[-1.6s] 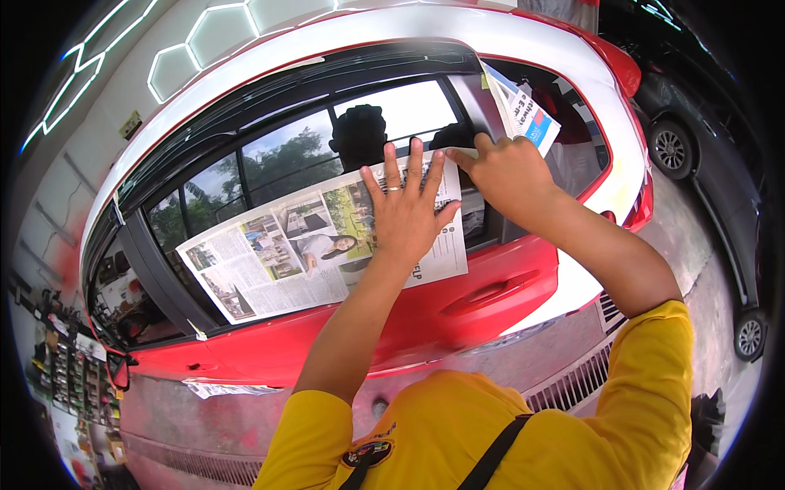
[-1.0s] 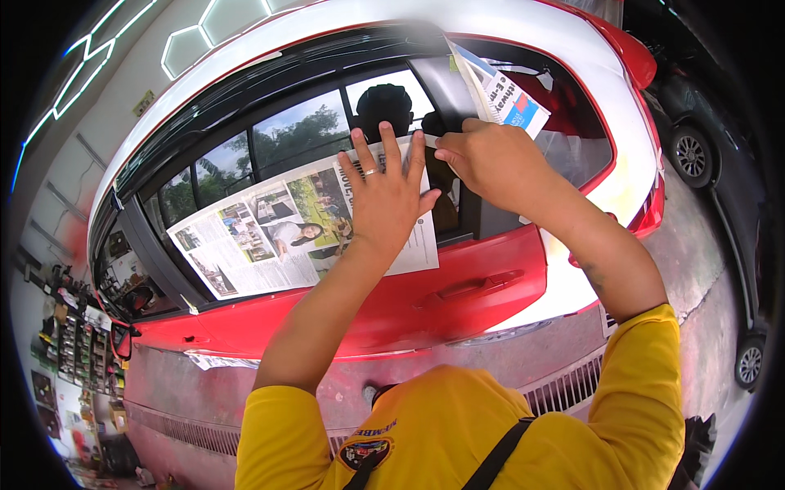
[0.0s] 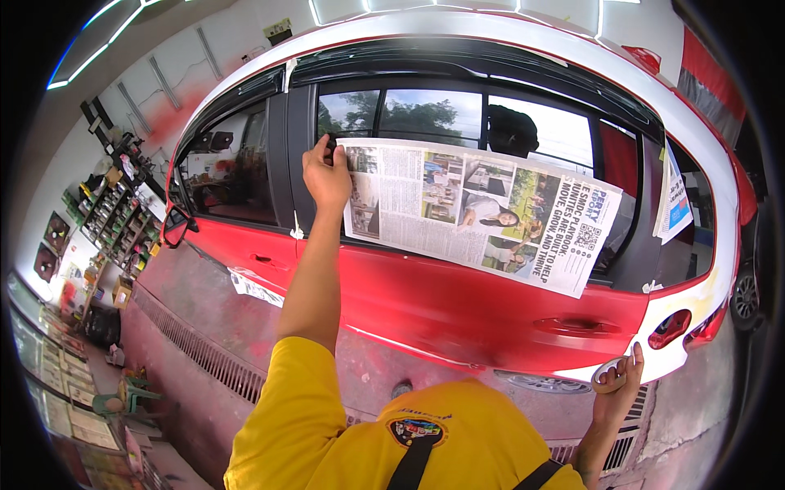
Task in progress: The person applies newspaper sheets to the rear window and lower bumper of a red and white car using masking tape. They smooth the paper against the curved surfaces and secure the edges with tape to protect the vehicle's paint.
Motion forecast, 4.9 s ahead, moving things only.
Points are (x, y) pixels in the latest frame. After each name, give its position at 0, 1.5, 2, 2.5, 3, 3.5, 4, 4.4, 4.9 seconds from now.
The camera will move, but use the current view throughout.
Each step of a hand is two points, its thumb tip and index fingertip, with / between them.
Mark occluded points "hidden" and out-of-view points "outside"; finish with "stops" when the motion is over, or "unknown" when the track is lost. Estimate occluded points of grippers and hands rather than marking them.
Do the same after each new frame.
newspaper sheet with a woman's photo and QR code: (472, 208) (273, 394) (289, 429) (254, 414) (274, 386) (320, 358) (347, 337) stops
roll of masking tape: (611, 376) (460, 383) (409, 449) (344, 440) (359, 419) (391, 372) hidden hidden hidden
left hand: (339, 149)/(329, 137) (236, 428)/(202, 426) (223, 435)/(197, 419) (223, 389)/(222, 384) (237, 344)/(238, 341) (285, 322)/(288, 321) (310, 309)/(311, 310) stops
right hand: (633, 357)/(636, 342) (405, 373)/(399, 350) (372, 455)/(371, 449) (319, 441)/(322, 442) (335, 411)/(341, 411) (377, 363)/(382, 364) (406, 345)/(409, 346) stops

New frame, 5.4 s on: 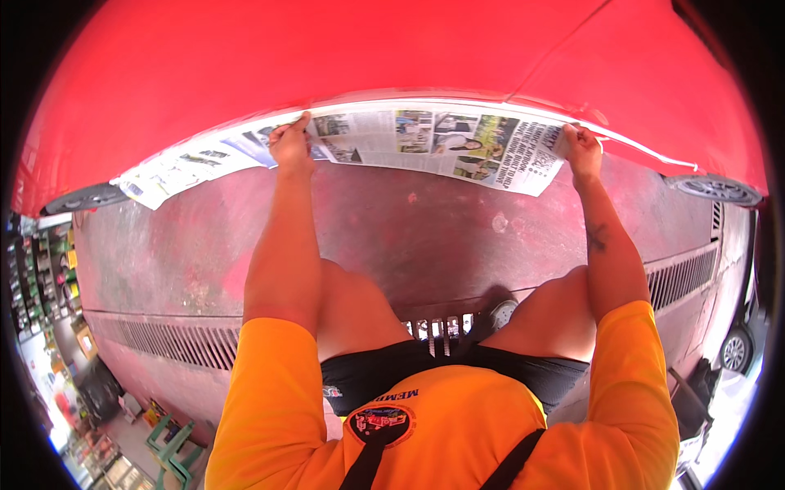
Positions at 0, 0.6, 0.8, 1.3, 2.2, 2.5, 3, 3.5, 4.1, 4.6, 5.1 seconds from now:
newspaper sheet with a woman's photo and QR code: (439, 141) (434, 138) (438, 140) (433, 138) (428, 137) (423, 135) (413, 125) (420, 123) (420, 127) (416, 129) (422, 126)
roll of masking tape: hidden (585, 147) (589, 152) (586, 150) (601, 166) (597, 164) (583, 159) (557, 156) (569, 152) hidden hidden
left hand: (306, 112)/(290, 127) (382, 136)/(337, 110) (401, 137)/(358, 103) (464, 143)/(452, 101) (537, 156)/(527, 114) (552, 160)/(565, 129) (451, 150)/(481, 126) (413, 157)/(436, 132) (414, 163)/(431, 143) (415, 165)/(427, 149) (469, 169)/(477, 147)
right hand: (565, 126)/(565, 129) (555, 119)/(559, 127) (558, 121)/(561, 130) (554, 119)/(555, 125) (563, 124)/(569, 140) (562, 125)/(569, 140) (554, 125)/(553, 133) (558, 118)/(554, 120) (586, 126)/(580, 125) (575, 214)/(575, 221) (499, 170)/(497, 121)

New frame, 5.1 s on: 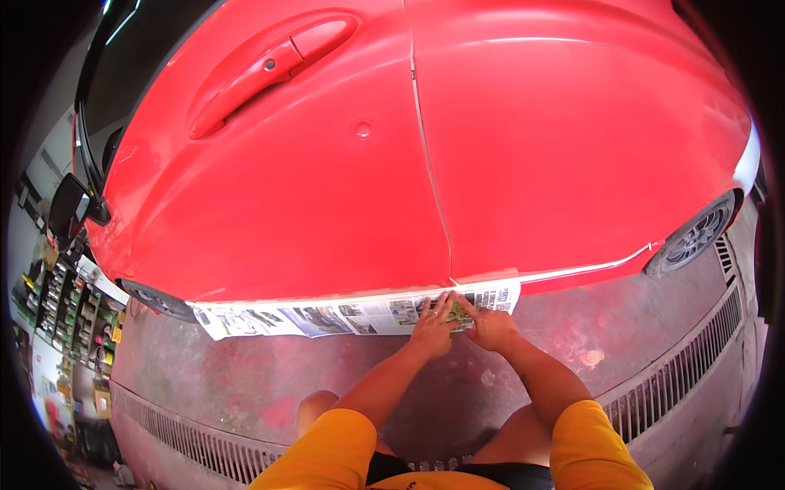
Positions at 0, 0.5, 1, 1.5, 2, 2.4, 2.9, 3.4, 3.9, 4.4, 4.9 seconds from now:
newspaper sheet with a woman's photo and QR code: (420, 310) (420, 309) (430, 310) (428, 312) (423, 310) (423, 310) (423, 310) (397, 316) stops
left hand: (450, 338)/(456, 320) (452, 339)/(458, 317) (431, 337)/(441, 308) (347, 342)/(358, 313) (407, 342)/(404, 331) (428, 337)/(422, 328) (428, 339)/(427, 340) (338, 324)/(338, 325) (347, 311)/(348, 315) (349, 305)/(351, 311) (349, 301)/(353, 310)
right hand: (472, 335)/(465, 297) (485, 318)/(471, 287) (534, 315)/(531, 279) (529, 315)/(538, 282) (468, 352)/(464, 343) (453, 355)/(447, 345) (453, 329)/(455, 321) (392, 335)/(376, 314) (379, 315)/(351, 299) (379, 317)/(351, 299) (373, 312)/(346, 303)

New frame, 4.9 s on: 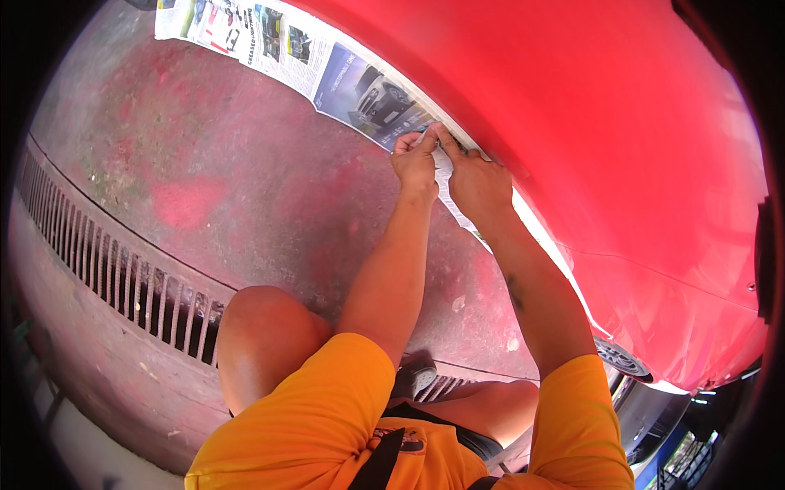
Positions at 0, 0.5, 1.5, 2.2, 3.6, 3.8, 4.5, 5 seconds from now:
newspaper sheet with a woman's photo and QR code: (488, 206) (484, 206) (470, 206) (492, 216) stops
roll of masking tape: hidden hidden (525, 337) (521, 319) (502, 314) (500, 318) (538, 334) (503, 353)
left hand: (435, 126)/(419, 134) (417, 144)/(413, 147) (386, 111)/(381, 115) (438, 260)/(429, 254) (497, 305)/(493, 300) (491, 305)/(485, 304) (442, 229)/(426, 213) (400, 148)/(391, 150)
right hand: (464, 173)/(441, 129) (465, 169)/(439, 129) (515, 355)/(520, 340) (510, 331)/(517, 320) (497, 329)/(494, 318) (505, 326)/(501, 317) (544, 312)/(547, 309) (507, 333)/(510, 325)

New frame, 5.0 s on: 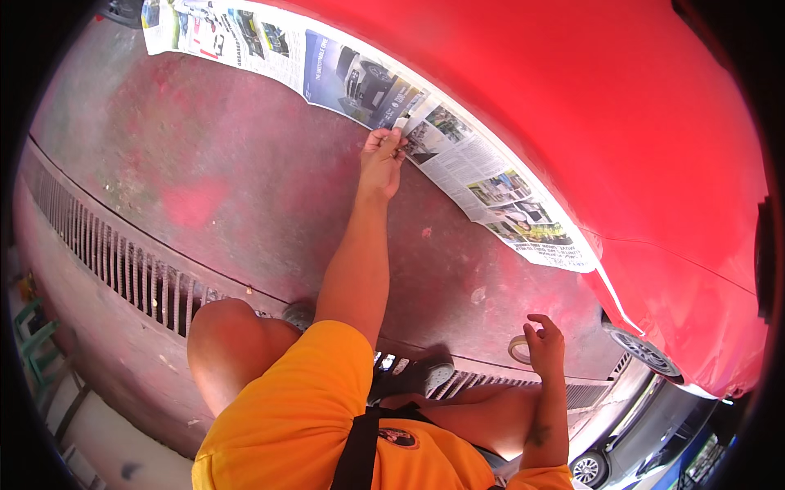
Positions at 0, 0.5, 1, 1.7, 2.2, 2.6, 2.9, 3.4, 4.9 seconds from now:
newspaper sheet with a woman's photo and QR code: (503, 192) (506, 191) (509, 190) (511, 190) (518, 184) (513, 178) (506, 182) (507, 197) (507, 197)
roll of masking tape: (522, 350) (520, 346) (520, 347) (518, 349) (520, 352) (519, 355) (519, 348) (561, 321) (525, 296)
left hand: (397, 130)/(388, 133) (409, 118)/(398, 125) (416, 110)/(403, 114) (422, 111)/(404, 112) (401, 99)/(407, 88) (365, 82)/(400, 63) (360, 83)/(393, 73) (521, 227)/(521, 215) (518, 300)/(526, 292)
right hand: (527, 328)/(531, 319) (524, 324)/(527, 315) (526, 325)/(529, 317) (525, 326)/(527, 318) (526, 330)/(529, 322) (526, 332)/(529, 325) (526, 336)/(530, 326) (552, 328)/(555, 317) (511, 306)/(516, 295)

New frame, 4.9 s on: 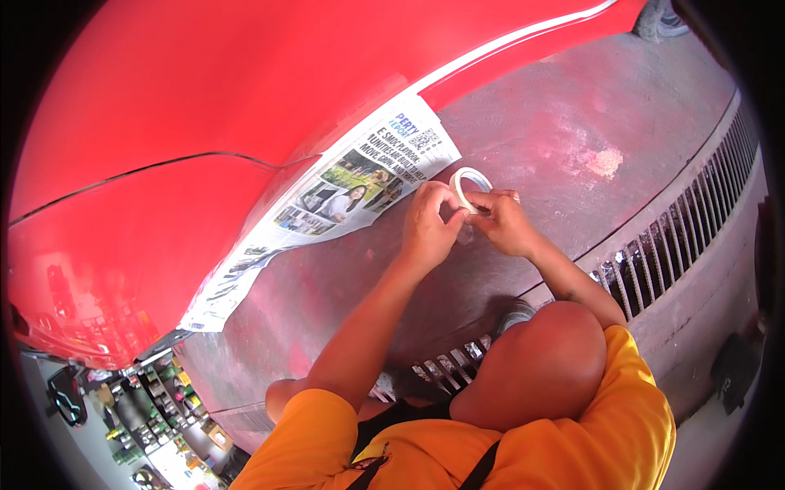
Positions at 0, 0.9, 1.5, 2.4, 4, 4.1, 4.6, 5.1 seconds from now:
newspaper sheet with a woman's photo and QR code: (337, 191) (337, 191) (326, 196) (318, 194) (320, 187) stops
roll of masking tape: (472, 191) (466, 200) (494, 135) (460, 125) (456, 149) (459, 133) (462, 124) (469, 131)
left hand: (461, 210)/(453, 196) (440, 199)/(434, 201) (427, 168)/(417, 160) (418, 147)/(417, 125) (423, 141)/(419, 118) (423, 143)/(419, 118) (424, 147)/(418, 120) (425, 151)/(419, 115)
right hand: (467, 221)/(460, 206) (472, 187)/(468, 170) (470, 140)/(463, 144) (434, 133)/(459, 106) (442, 127)/(441, 127) (432, 121)/(430, 123) (421, 116)/(424, 121) (427, 127)/(427, 124)

